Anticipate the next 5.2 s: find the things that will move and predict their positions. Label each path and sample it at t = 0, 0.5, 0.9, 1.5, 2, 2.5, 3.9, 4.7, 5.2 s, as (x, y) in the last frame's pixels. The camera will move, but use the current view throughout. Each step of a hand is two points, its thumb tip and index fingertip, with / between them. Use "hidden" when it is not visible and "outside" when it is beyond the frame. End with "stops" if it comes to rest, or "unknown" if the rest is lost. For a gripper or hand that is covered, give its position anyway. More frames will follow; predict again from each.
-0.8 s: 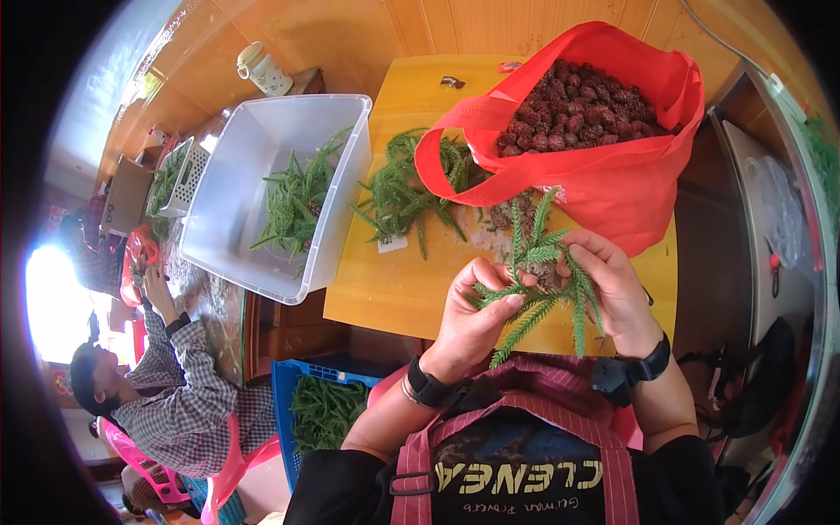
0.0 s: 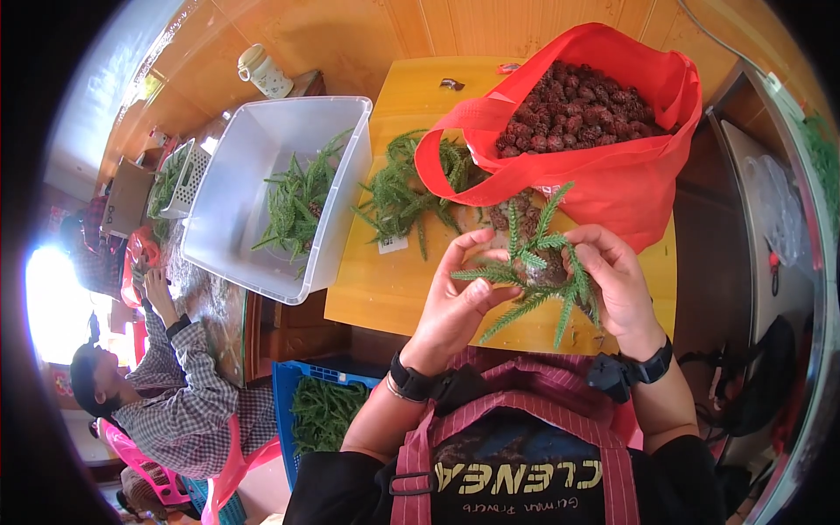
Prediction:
small green fir wreath with pine cone: (539, 273) (528, 284) (527, 284) (477, 252) (297, 205) stops
small green fir sprig ring: hidden hidden hidden hidden hidden hidden (401, 184) (402, 177) (463, 265)
left hand: (486, 279)/(486, 233) (505, 294)/(500, 269) (502, 293)/(500, 277) (417, 257)/(411, 251) (220, 210)/(177, 199) (460, 229)/(461, 213) (440, 209)/(428, 181) (415, 189)/(407, 184) (428, 262)/(441, 244)
right hand: (580, 247)/(567, 237) (557, 276)/(548, 262) (557, 282)/(549, 266) (569, 283)/(562, 256) (604, 284)/(598, 267) (618, 296)/(614, 289) (541, 221)/(544, 219) (578, 234)/(574, 229) (535, 254)/(527, 250)

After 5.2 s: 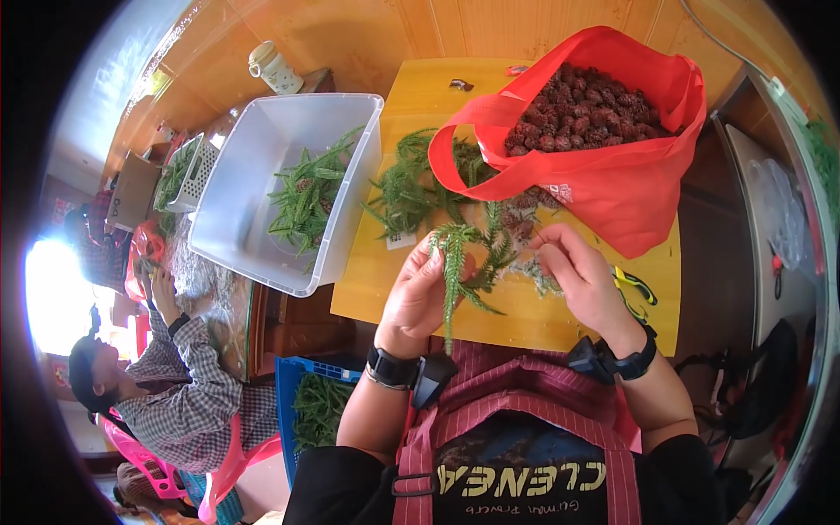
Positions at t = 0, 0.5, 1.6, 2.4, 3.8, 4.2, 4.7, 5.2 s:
small green fir sprig ring: (472, 260) (507, 273) (532, 289) (523, 298) (509, 344) (513, 329) (519, 313) (519, 309)
yellow and black pliers: (623, 283) (623, 283) (623, 283) (623, 283) (623, 283) (623, 283) (618, 279) (647, 287)
left hand: (437, 256)/(450, 239) (467, 267)/(476, 260) (510, 274)/(515, 265) (511, 279)/(516, 271) (507, 323)/(508, 314) (506, 313)/(505, 300) (516, 315)/(515, 303) (516, 309)/(509, 296)
right hand: (543, 251)/(535, 247) (532, 271)/(526, 261) (553, 269)/(560, 267) (554, 295)/(549, 266) (557, 305)/(544, 280) (541, 310)/(537, 298) (628, 312)/(636, 292) (654, 317)/(650, 315)

